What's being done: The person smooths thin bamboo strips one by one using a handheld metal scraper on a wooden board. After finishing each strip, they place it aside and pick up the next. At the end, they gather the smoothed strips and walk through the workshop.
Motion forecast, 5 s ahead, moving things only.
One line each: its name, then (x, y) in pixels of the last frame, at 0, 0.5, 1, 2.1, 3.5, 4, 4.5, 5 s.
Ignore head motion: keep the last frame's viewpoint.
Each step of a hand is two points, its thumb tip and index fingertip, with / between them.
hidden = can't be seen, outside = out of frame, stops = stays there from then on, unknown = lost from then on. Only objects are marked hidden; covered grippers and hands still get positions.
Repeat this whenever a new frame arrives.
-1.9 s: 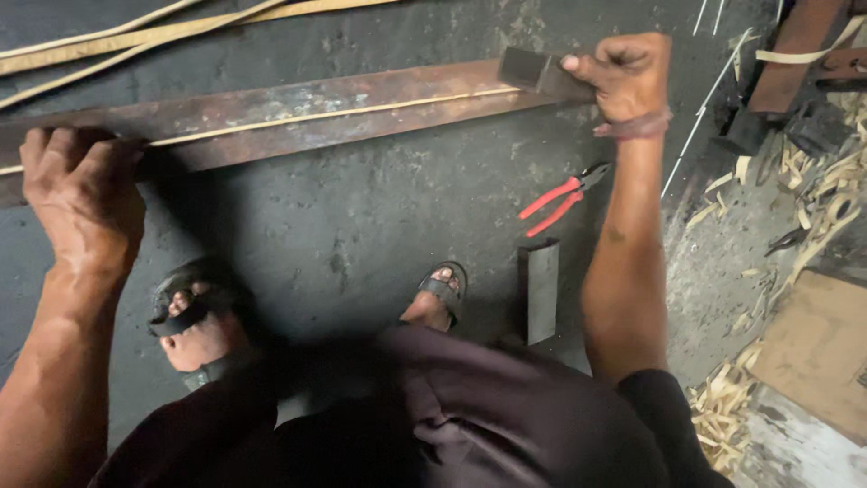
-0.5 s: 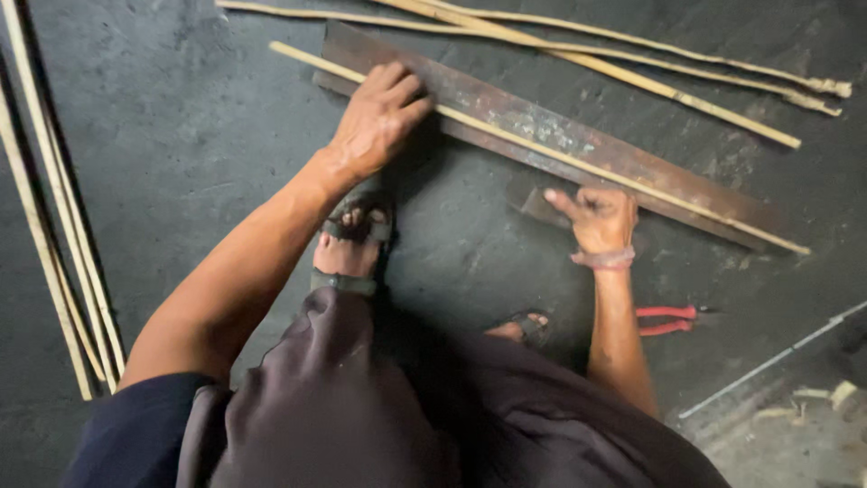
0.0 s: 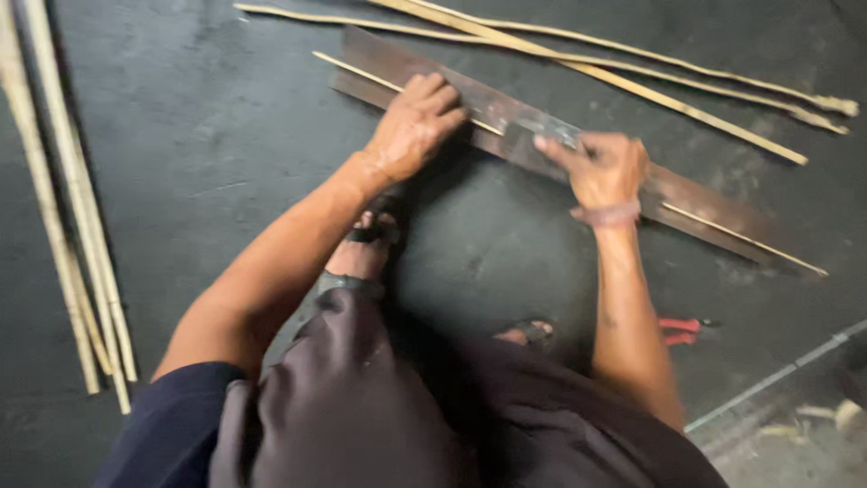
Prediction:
metal channel scraper: (569, 160) (548, 245) (649, 179) (520, 127) (681, 196) (757, 220) (788, 226) (720, 218)
thin bamboo strip: (569, 165) (576, 153) (556, 138) (596, 168) (579, 150) (529, 148) (545, 159) (523, 143)
left hand: (449, 130)/(461, 110) (459, 128)/(476, 106) (446, 114)/(465, 99) (384, 98)/(400, 83) (510, 136)/(533, 131) (421, 115)/(436, 117) (417, 115)/(428, 110) (421, 118)/(440, 112)
right hand: (541, 137)/(580, 172) (528, 229)/(560, 242) (652, 161)/(679, 192) (513, 107)/(557, 154) (667, 187)/(703, 228) (766, 220)/(768, 244) (797, 217)/(807, 249) (742, 208)/(760, 229)

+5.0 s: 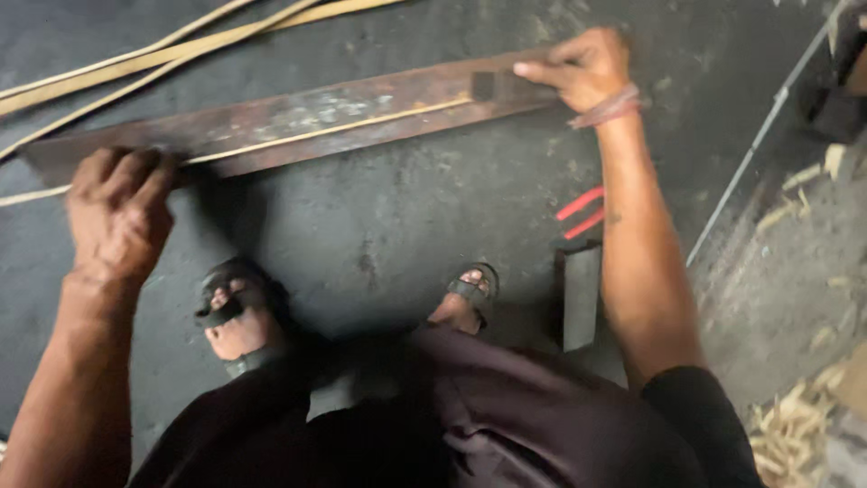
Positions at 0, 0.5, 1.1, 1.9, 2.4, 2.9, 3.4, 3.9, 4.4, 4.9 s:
metal channel scraper: (535, 84) (305, 129) (360, 217) (379, 209) (388, 218) (389, 220) (391, 214) (529, 106) (697, 46) (596, 62)
thin bamboo strip: (278, 142) (21, 242) outside outside outside stops
bamboo strip with frayed knobby end: (169, 39) (169, 39) (169, 39) (169, 39) (100, 58) outside (361, 150) (374, 118) (430, 91) (391, 95)
left hand: (162, 184)/(175, 166) (170, 190)/(174, 164) (164, 177)/(150, 158) outside (145, 58)/(145, 61) outside (269, 142)/(272, 132) (256, 142)/(266, 131) (188, 161)/(201, 147) (187, 158)/(205, 147)
right hand: (546, 62)/(579, 70) (264, 108)/(346, 126) (345, 208)/(384, 214) (362, 198)/(401, 208) (353, 210)/(390, 210) (350, 216)/(391, 211) (349, 218)/(394, 209) (526, 102)/(589, 123) (679, 33)/(709, 40) (615, 45)/(652, 65)

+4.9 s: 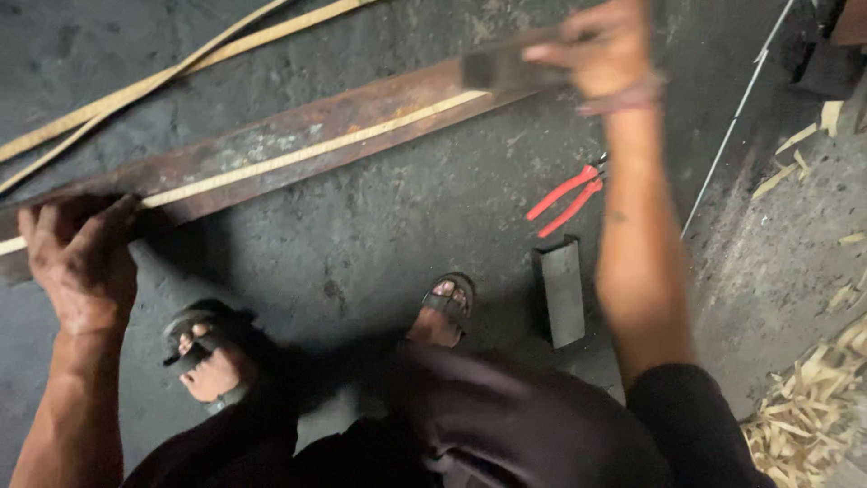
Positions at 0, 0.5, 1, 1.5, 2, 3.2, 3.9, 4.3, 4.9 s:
metal channel scraper: (528, 65) (534, 58) (403, 102) (375, 105) (416, 94) (256, 173) (273, 175) (337, 142) (382, 138)
bamboo strip with frayed knobby end: (251, 171) (218, 170) (188, 184) (172, 191) (222, 158) (181, 195) (161, 236) (203, 217) (218, 189)
left hand: (113, 230)/(128, 218) (105, 216)/(118, 200) (105, 221)/(118, 201) (126, 206)/(135, 194) (134, 181)/(143, 176) (64, 237)/(64, 221) (91, 273)/(72, 244) (128, 253)/(123, 225) (125, 221)/(136, 215)
right hand: (544, 46)/(587, 61) (536, 36)/(597, 50) (394, 81)/(449, 98) (347, 77)/(433, 97) (411, 70)/(469, 79) (228, 148)/(291, 160) (267, 140)/(317, 153) (334, 130)/(389, 148) (385, 125)/(455, 153)

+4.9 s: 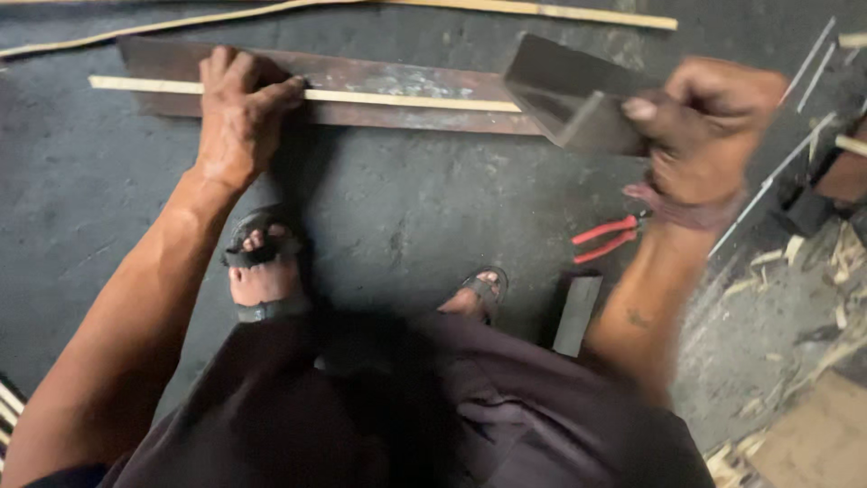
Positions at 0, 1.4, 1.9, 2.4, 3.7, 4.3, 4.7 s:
metal channel scraper: (603, 106) (287, 98) (319, 47) (274, 103) (390, 111) (301, 108) (336, 98)
bamboo strip with frayed knobby end: (393, 100) (349, 113) (335, 110) (339, 123) (398, 114) (435, 111) (415, 100)
left hand: (285, 95)/(300, 93) (150, 104)/(155, 77) (159, 124)/(152, 85) (152, 143)/(142, 96) (185, 122)/(195, 96) (190, 111)/(189, 99) (151, 105)/(168, 97)
right hand: (624, 95)/(654, 138) (246, 61)/(321, 77) (306, 6)/(382, 52) (246, 82)/(315, 107) (371, 95)/(428, 114) (254, 95)/(328, 103) (295, 80)/(368, 103)

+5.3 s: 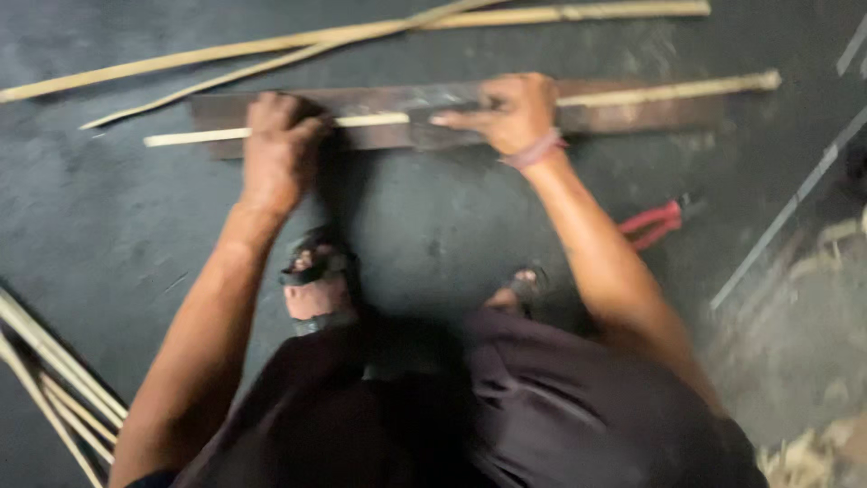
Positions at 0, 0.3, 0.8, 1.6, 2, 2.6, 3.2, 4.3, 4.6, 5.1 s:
metal channel scraper: (474, 123) (469, 119) (709, 85) (723, 65) (667, 90) (620, 60) (700, 75) (501, 114) (491, 112) (453, 117)
bamboo strip with frayed knobby end: (467, 113) (456, 111) (479, 112) (507, 110) (473, 109) (395, 102) (486, 105) (368, 128) (326, 144) (362, 139)
left hand: (318, 135)/(328, 123) (337, 131)/(347, 120) (338, 133)/(352, 122) (341, 136)/(350, 129) (349, 129)/(355, 120) (344, 133)/(355, 116) (329, 140)/(348, 127) (367, 141)/(370, 123) (310, 149)/(310, 130) (325, 143)/(328, 129)
right hand: (432, 123)/(484, 120) (432, 129)/(486, 126) (724, 76)/(740, 101) (743, 43)/(759, 55) (693, 64)/(718, 71) (632, 50)/(663, 84) (716, 59)/(731, 84) (488, 99)/(529, 115) (475, 85)/(522, 111) (442, 86)/(488, 112)

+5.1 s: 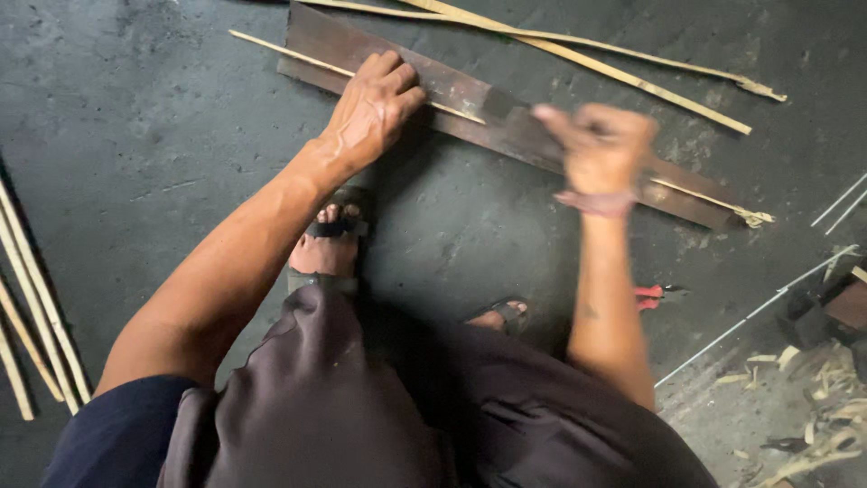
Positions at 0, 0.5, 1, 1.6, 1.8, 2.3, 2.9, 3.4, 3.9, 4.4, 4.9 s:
metal channel scraper: (549, 138) (550, 138) (504, 208) (507, 208) (512, 208) (535, 220) (540, 217) (537, 218) (572, 213) (677, 168) (766, 193)
bamboo strip with frayed knobby end: (481, 122) (500, 127) (484, 167) outside outside (3, 214) hidden hidden hidden hidden hidden
wavy bamboo strip with tapered end: (528, 33) (528, 33) (528, 33) (528, 33) (528, 33) (530, 28) (557, 139) (593, 144) (535, 133) (549, 132) (577, 151)
left hand: (410, 111)/(419, 99) (409, 110)/(407, 95) (401, 114)/(409, 94) outside (15, 222)/outside (476, 21)/(483, 8) (493, 108)/(504, 105) (483, 108)/(497, 103) (462, 130)/(489, 114) (453, 130)/(484, 114) (455, 131)/(476, 119)
right hand: (554, 107)/(581, 147) (554, 115)/(583, 152) (508, 187)/(531, 215) (501, 197)/(531, 214) (500, 204)/(531, 209) (503, 204)/(537, 213) (505, 207)/(539, 218) (507, 207)/(537, 217) (547, 187)/(575, 213) (687, 159)/(715, 186) (774, 190)/(789, 220)

